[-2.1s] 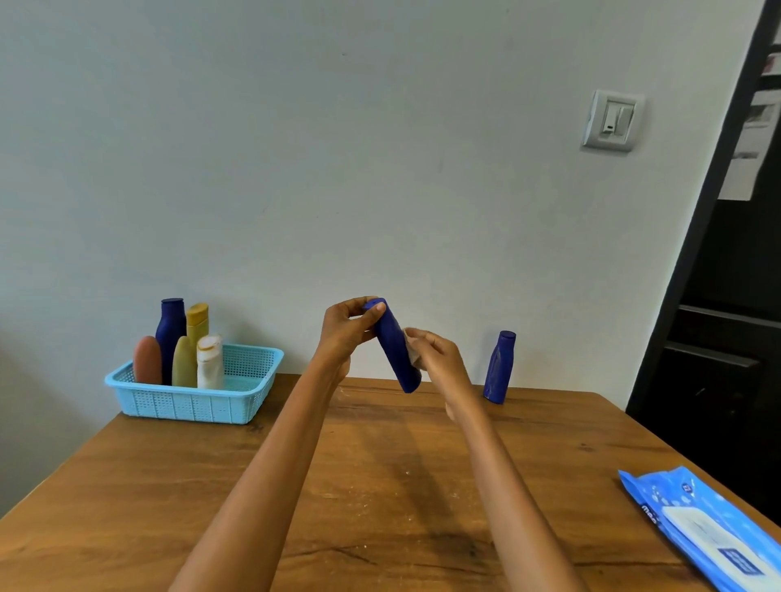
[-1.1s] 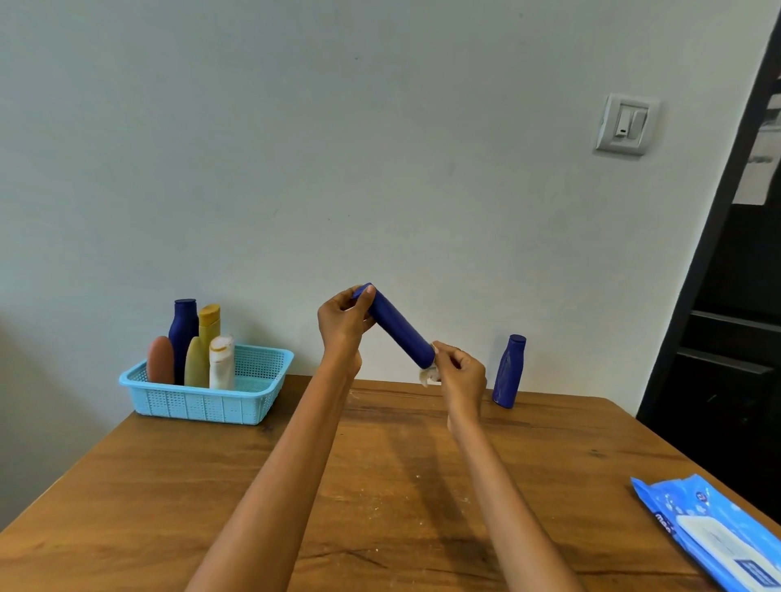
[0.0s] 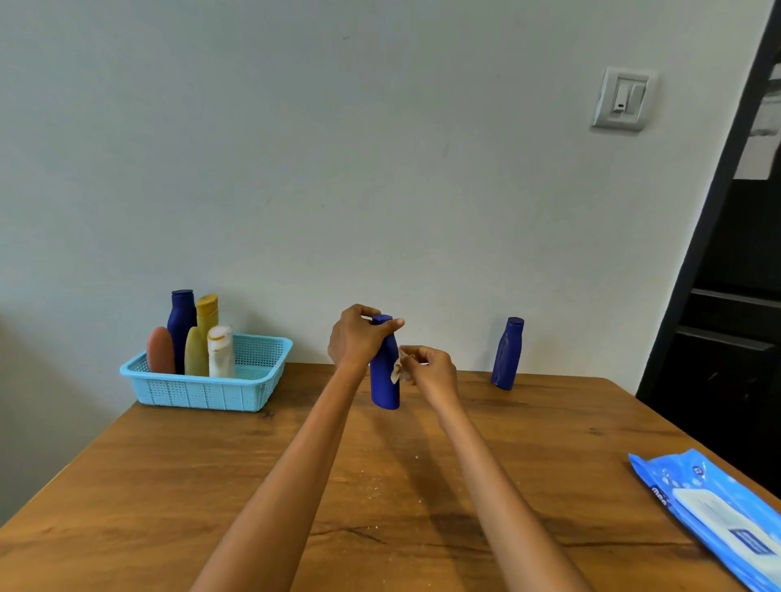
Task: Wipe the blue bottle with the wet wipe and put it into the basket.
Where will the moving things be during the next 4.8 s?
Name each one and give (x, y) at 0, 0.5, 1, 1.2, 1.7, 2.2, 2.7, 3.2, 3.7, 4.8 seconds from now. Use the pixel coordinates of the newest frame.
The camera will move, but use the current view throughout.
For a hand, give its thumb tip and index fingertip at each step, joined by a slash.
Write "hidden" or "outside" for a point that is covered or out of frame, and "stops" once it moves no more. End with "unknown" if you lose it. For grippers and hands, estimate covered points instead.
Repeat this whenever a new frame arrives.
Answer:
blue bottle: (384, 364) (392, 380) (393, 377) (392, 376) (386, 364) (361, 351) (345, 394) (321, 371) (323, 377) (338, 402)
crumpled white wet wipe: (398, 369) (409, 360) (406, 362) (408, 384) (406, 358) (384, 381) (378, 398) (373, 407) (327, 414) (397, 435)
left hand: (401, 315)/(376, 315) (412, 333)/(386, 327) (400, 340)/(393, 332) (395, 337)/(390, 332) (388, 317)/(382, 316) (352, 298)/(344, 299) (341, 325)/(333, 324) (307, 303)/(299, 300) (332, 338)/(298, 341) (318, 344)/(298, 338)
right hand: (405, 352)/(399, 348) (414, 341)/(410, 333) (415, 346)/(410, 335) (415, 371)/(409, 363) (410, 346)/(408, 339) (388, 359)/(392, 365) (381, 374)/(377, 386) (384, 395)/(375, 408) (330, 402)/(341, 390) (382, 431)/(385, 428)

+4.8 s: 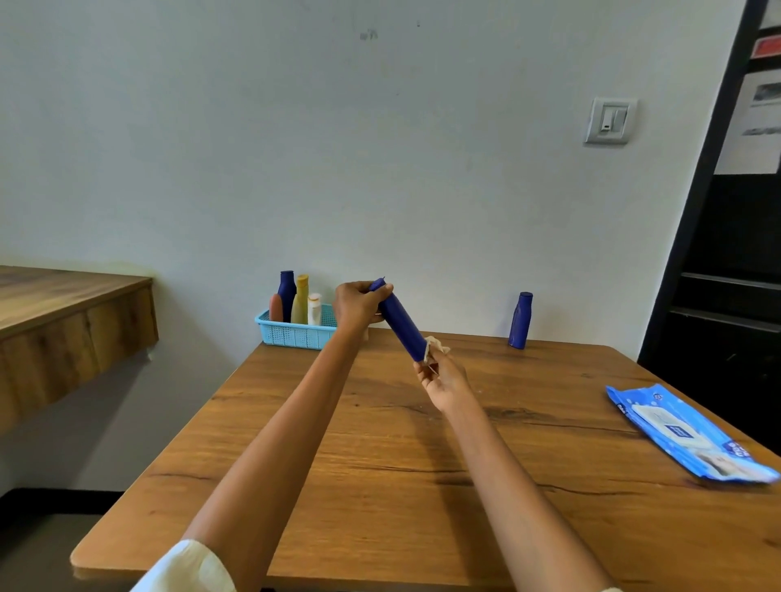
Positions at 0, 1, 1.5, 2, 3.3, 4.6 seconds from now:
blue bottle: (400, 321) (367, 284) (320, 281) (318, 289) (321, 299) (321, 299)
blue bottle: (520, 321) (520, 321) (520, 321) (520, 321) (520, 321) (452, 299)
crumpled white wet wipe: (433, 349) (396, 307) (353, 292) (355, 303) (515, 296) (463, 260)
left hand: (389, 288)/(376, 288) (368, 257)/(359, 253) (329, 260)/(320, 258) (327, 276)/(316, 274) (477, 305)/(471, 291) (452, 272)/(457, 268)
right hand: (424, 344)/(426, 347) (391, 308)/(390, 303) (350, 288)/(349, 287) (352, 301)/(353, 300) (515, 292)/(513, 292) (464, 257)/(467, 249)

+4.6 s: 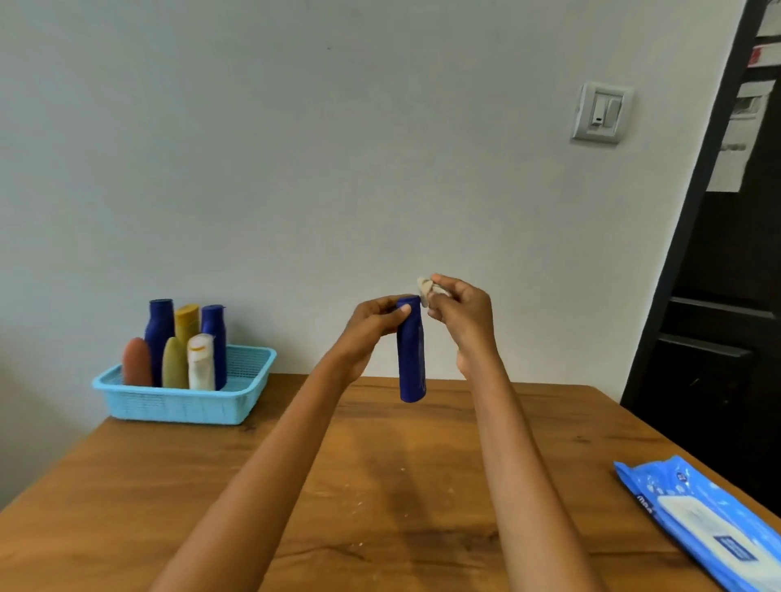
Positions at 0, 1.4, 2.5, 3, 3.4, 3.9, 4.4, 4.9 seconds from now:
blue bottle: (411, 349) (354, 314) (350, 309) (348, 314) (355, 317) (332, 304) (329, 304) (336, 306)
crumpled white wet wipe: (427, 290) (366, 308) (346, 306) (343, 301) (345, 295) (359, 330) (373, 333) (376, 319)
left hand: (410, 308)/(418, 302) (334, 270)/(341, 268) (328, 269)/(336, 268) (323, 271)/(335, 266) (331, 273)/(345, 270) (306, 271)/(312, 267) (301, 272)/(304, 266) (308, 274)/(311, 268)
right hand: (429, 287)/(432, 275) (361, 303)/(361, 295) (348, 304)/(345, 292) (349, 300)/(343, 288) (355, 294)/(347, 282) (359, 324)/(351, 316) (372, 328)/(366, 320) (379, 313)/(364, 302)

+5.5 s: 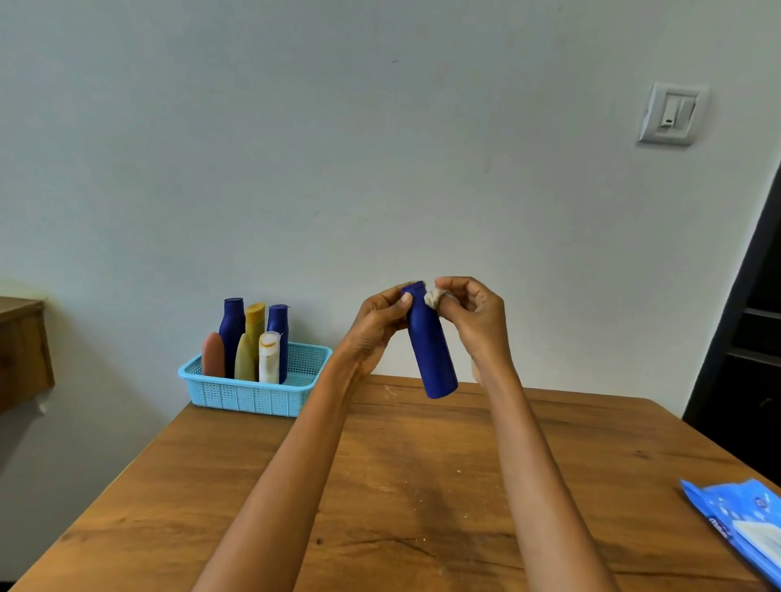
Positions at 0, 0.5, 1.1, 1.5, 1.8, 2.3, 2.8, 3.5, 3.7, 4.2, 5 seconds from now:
blue bottle: (430, 342) (418, 339) (435, 354) (423, 343) (431, 346) (410, 348) (420, 345) (423, 350) (415, 341) (413, 339) (408, 329)
crumpled white wet wipe: (434, 298) (438, 341) (442, 305) (419, 302) (430, 298) (412, 317) (424, 310) (422, 316) (410, 315) (406, 319) (420, 324)
left hand: (409, 294)/(423, 285) (403, 296)/(412, 285) (426, 310)/(435, 301) (412, 301)/(409, 295) (425, 301)/(418, 296) (409, 298)/(400, 297) (407, 291)/(406, 295) (411, 301)/(411, 302) (406, 291)/(403, 294) (400, 290)/(397, 295) (386, 288)/(381, 290)
right hand: (436, 295)/(437, 284) (438, 337)/(431, 336) (438, 304)/(437, 298) (420, 295)/(424, 287) (438, 296)/(434, 290) (409, 314)/(412, 306) (422, 310)/(425, 300) (421, 313)/(424, 303) (408, 312)/(409, 298) (403, 316)/(406, 305) (418, 317)/(420, 302)

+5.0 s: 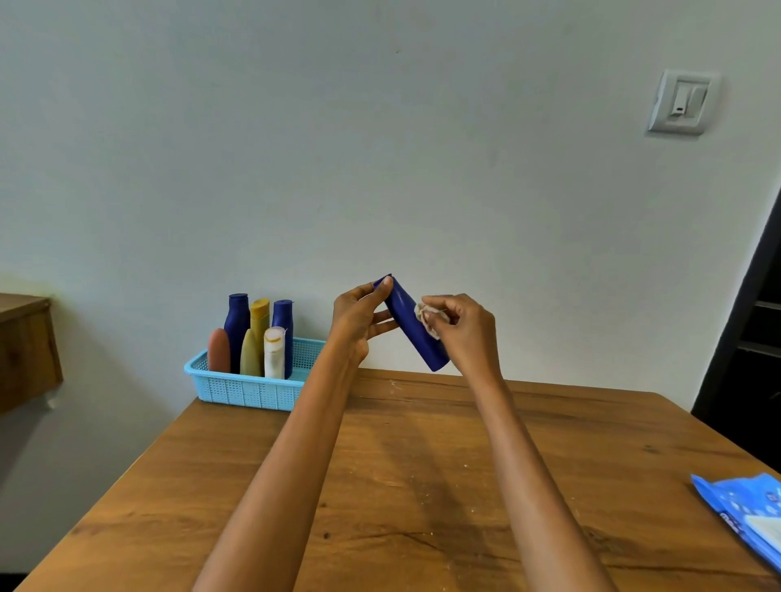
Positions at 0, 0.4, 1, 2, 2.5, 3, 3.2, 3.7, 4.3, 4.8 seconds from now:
blue bottle: (414, 323) (405, 321) (406, 324) (405, 324) (423, 346) (412, 335) (427, 347) (404, 307) (413, 338) (401, 315)
crumpled white wet wipe: (426, 319) (439, 336) (409, 321) (428, 335) (433, 310) (429, 334) (428, 313) (408, 332) (424, 316) (430, 338)
left hand: (391, 282)/(386, 284) (383, 282)/(377, 283) (390, 280)/(382, 284) (381, 278)/(384, 277) (416, 301)/(425, 295) (401, 292)/(404, 288) (419, 299)/(421, 298) (390, 282)/(386, 285) (406, 291)/(407, 292) (382, 279)/(372, 275)
right hand: (424, 311)/(425, 296) (433, 328)/(432, 316) (406, 312)/(409, 297) (432, 329)/(425, 326) (437, 297)/(433, 294) (431, 320)/(428, 324) (430, 301)/(429, 302) (398, 346)/(407, 322) (421, 310)/(423, 302) (430, 327)/(424, 331)

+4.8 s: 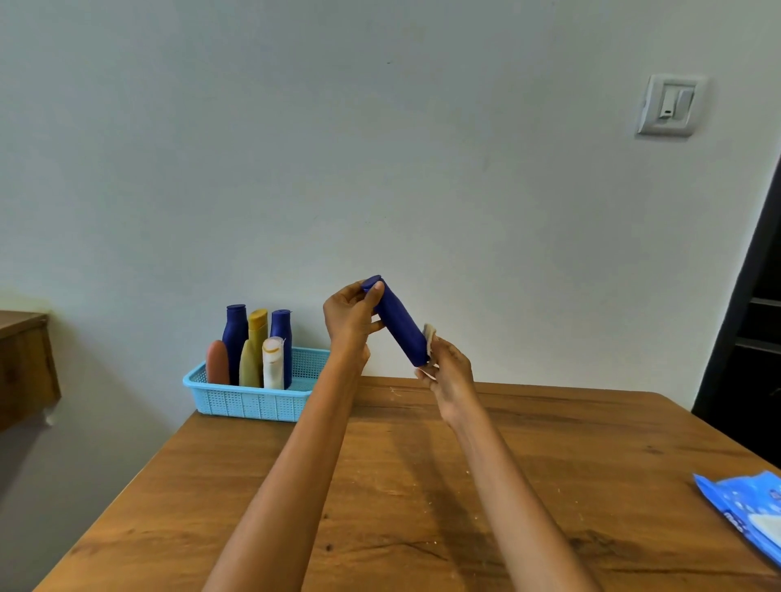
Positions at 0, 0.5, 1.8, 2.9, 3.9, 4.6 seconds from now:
blue bottle: (399, 322) (406, 319) (431, 351) (422, 361) (407, 325) (412, 322)
crumpled white wet wipe: (428, 344) (427, 357) (441, 298) (443, 319) (435, 363) (437, 370)
left hand: (379, 287)/(368, 283) (395, 288)/(382, 279) (431, 319)/(426, 306) (437, 329)/(435, 314) (390, 296)/(374, 287) (404, 297)/(388, 283)
right hand: (428, 333)/(422, 338) (423, 343)/(410, 360) (437, 304)/(433, 300) (431, 321)/(437, 308) (441, 342)/(431, 356) (439, 343)/(433, 362)

